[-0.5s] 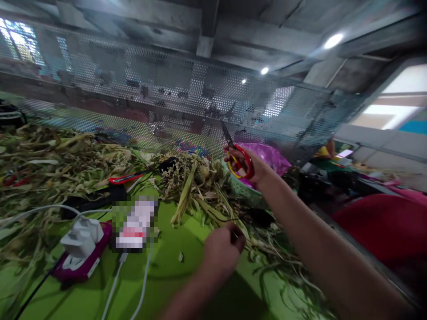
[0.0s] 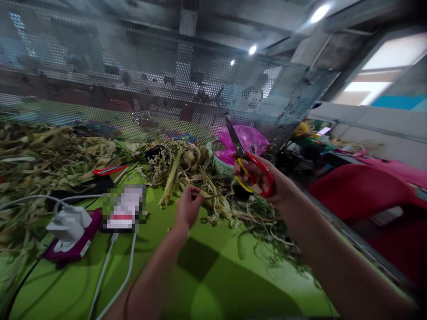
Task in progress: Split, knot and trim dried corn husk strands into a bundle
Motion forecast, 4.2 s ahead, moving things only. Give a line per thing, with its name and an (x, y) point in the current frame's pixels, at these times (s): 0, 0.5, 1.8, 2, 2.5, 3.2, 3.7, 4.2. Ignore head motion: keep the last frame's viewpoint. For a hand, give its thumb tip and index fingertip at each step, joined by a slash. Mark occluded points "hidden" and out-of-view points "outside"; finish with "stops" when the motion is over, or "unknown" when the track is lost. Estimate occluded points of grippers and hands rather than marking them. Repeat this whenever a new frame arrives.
red and yellow scissors: (247, 164) (264, 189) (236, 230) stops
corn stem stub with husk scraps: hidden hidden (246, 205) (254, 192) (250, 196) (348, 301) outside (384, 315)
left hand: (203, 195)/(201, 194) (202, 209)/(210, 197) (193, 203)/(198, 206) (194, 201)/(201, 200) (206, 204)/(212, 200) (215, 215)/(219, 211) (214, 214)/(217, 212) (335, 319)/(330, 273)
right hand: (242, 164)/(235, 157) (250, 192)/(244, 181) (250, 207)/(250, 205) (256, 196)/(255, 196) (255, 200)/(256, 200) (363, 317)/(356, 302) outside outside/(373, 291)

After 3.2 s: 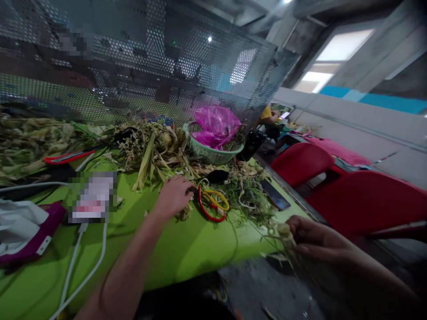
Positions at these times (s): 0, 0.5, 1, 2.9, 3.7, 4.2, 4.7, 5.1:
corn stem stub with husk scraps: (287, 236) (284, 287) (307, 239) hidden hidden hidden hidden hidden
broad pale green corn husk: (184, 212) (184, 212) (184, 212) (184, 212) (178, 172) (177, 165) (185, 161) (209, 141)
left hand: (192, 192)/(196, 188) (191, 190)/(194, 189) (278, 250)/(278, 221) (242, 190)/(239, 191) (161, 159)/(162, 166) (179, 170)/(179, 168) (168, 166)/(171, 173) (161, 165)/(163, 173)
right hand: (295, 244)/(292, 236) (299, 293)/(290, 285) (322, 251)/(302, 226) (281, 241)/(275, 235) (183, 177)/(180, 173) (182, 171)/(181, 170) (189, 165)/(189, 166) (209, 148)/(209, 147)

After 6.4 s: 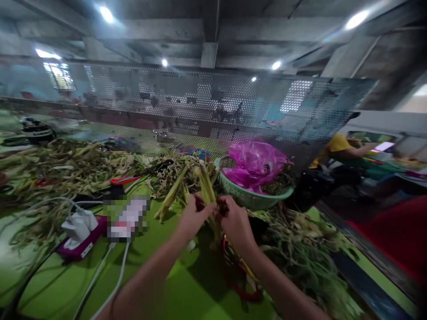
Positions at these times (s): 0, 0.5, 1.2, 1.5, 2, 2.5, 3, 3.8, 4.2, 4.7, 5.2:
broad pale green corn husk: (208, 194) (206, 203) (207, 205) (204, 202) (196, 200) (182, 191) (202, 204) (204, 202) (204, 202) (205, 203) (202, 204)
bunch of thin husk strips: hidden hidden (220, 189) (219, 195) (209, 189) (236, 185) (214, 193) hidden hidden hidden hidden
right hand: (218, 211)/(217, 204) (212, 207)/(214, 207) (215, 204)/(216, 206) (211, 206)/(214, 209) (208, 210)/(211, 208) (228, 197)/(230, 196) (211, 206)/(216, 204) (212, 210)/(213, 209) stops

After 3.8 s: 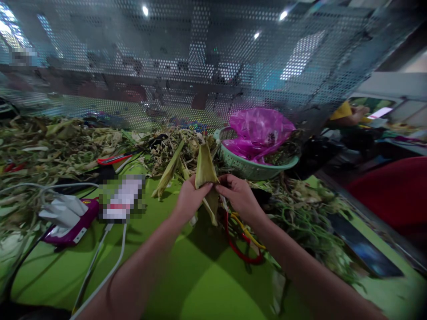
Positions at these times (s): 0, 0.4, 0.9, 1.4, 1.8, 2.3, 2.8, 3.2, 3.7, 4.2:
broad pale green corn husk: (206, 177) (206, 178) (207, 178) (204, 180) (207, 176) (209, 175) (209, 174) (210, 174) (214, 172) (215, 177)
left hand: (214, 184)/(212, 180) (214, 184)/(213, 183) (212, 185)/(212, 182) (214, 182)/(213, 182) (212, 185)/(212, 180) (210, 186)/(212, 182) (212, 183)/(212, 180) (210, 184)/(211, 181) (215, 181)/(217, 180) (206, 180)/(211, 174)
right hand: (215, 186)/(216, 184) (215, 188)/(215, 186) (215, 188)/(214, 186) (214, 185)/(215, 187) (217, 187)/(215, 185) (217, 188)/(215, 187) (215, 184)/(216, 186) (216, 185)/(214, 186) (219, 182)/(218, 183) (224, 175)/(226, 180)

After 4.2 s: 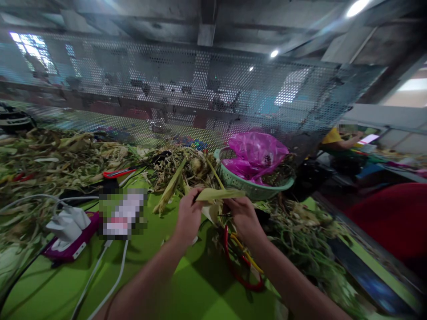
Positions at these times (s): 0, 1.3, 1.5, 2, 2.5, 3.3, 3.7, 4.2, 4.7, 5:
broad pale green corn husk: (215, 196) (209, 190) (210, 194) (215, 193) (214, 190) (198, 190) (211, 194) (215, 193) stops
bunch of thin husk strips: (217, 174) (239, 195) (245, 196) (244, 196) (250, 195) (243, 185) (238, 191) (239, 191) (239, 191) (247, 190)
left hand: (206, 198)/(211, 193) (211, 198)/(209, 194) (216, 200)/(213, 198) (214, 204)/(214, 201) (214, 196)/(217, 195) (202, 194)/(202, 192) (215, 202)/(209, 200) (214, 202)/(213, 200) (212, 203)/(213, 199) (216, 197)/(217, 198)
right hand: (223, 194)/(225, 199) (212, 205)/(213, 202) (216, 203)/(217, 202) (219, 207)/(216, 205) (218, 201)/(219, 201) (233, 193)/(233, 190) (213, 204)/(216, 202) (214, 204)/(215, 203) (215, 204)/(215, 205) (223, 197)/(226, 200)

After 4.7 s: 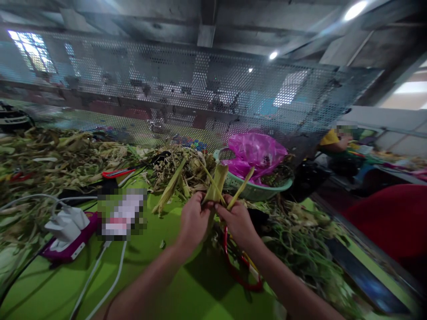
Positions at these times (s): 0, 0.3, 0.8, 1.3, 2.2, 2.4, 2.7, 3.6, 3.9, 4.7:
broad pale green corn husk: (216, 191) (213, 190) (171, 166) (185, 203) stops
bunch of thin husk strips: (239, 191) (246, 191) (255, 182) (245, 191) (225, 185) (227, 186) (228, 187) (237, 192) (239, 191) (237, 194)
left hand: (211, 203)/(213, 200) (216, 197)/(216, 198) (176, 176)/(175, 179) (228, 214)/(226, 198) (224, 206)/(228, 206) (225, 208)/(228, 209) (223, 209)/(229, 211) (228, 218)/(232, 222) (216, 202)/(219, 207) (221, 207)/(225, 213)
right hand: (215, 204)/(215, 206) (222, 198)/(226, 200) (246, 186)/(247, 190) (230, 194)/(226, 191) (224, 193)/(218, 186) (225, 194)/(219, 192) (223, 198)/(223, 203) (221, 201)/(217, 202) (228, 195)/(227, 196) (225, 197)/(224, 198)

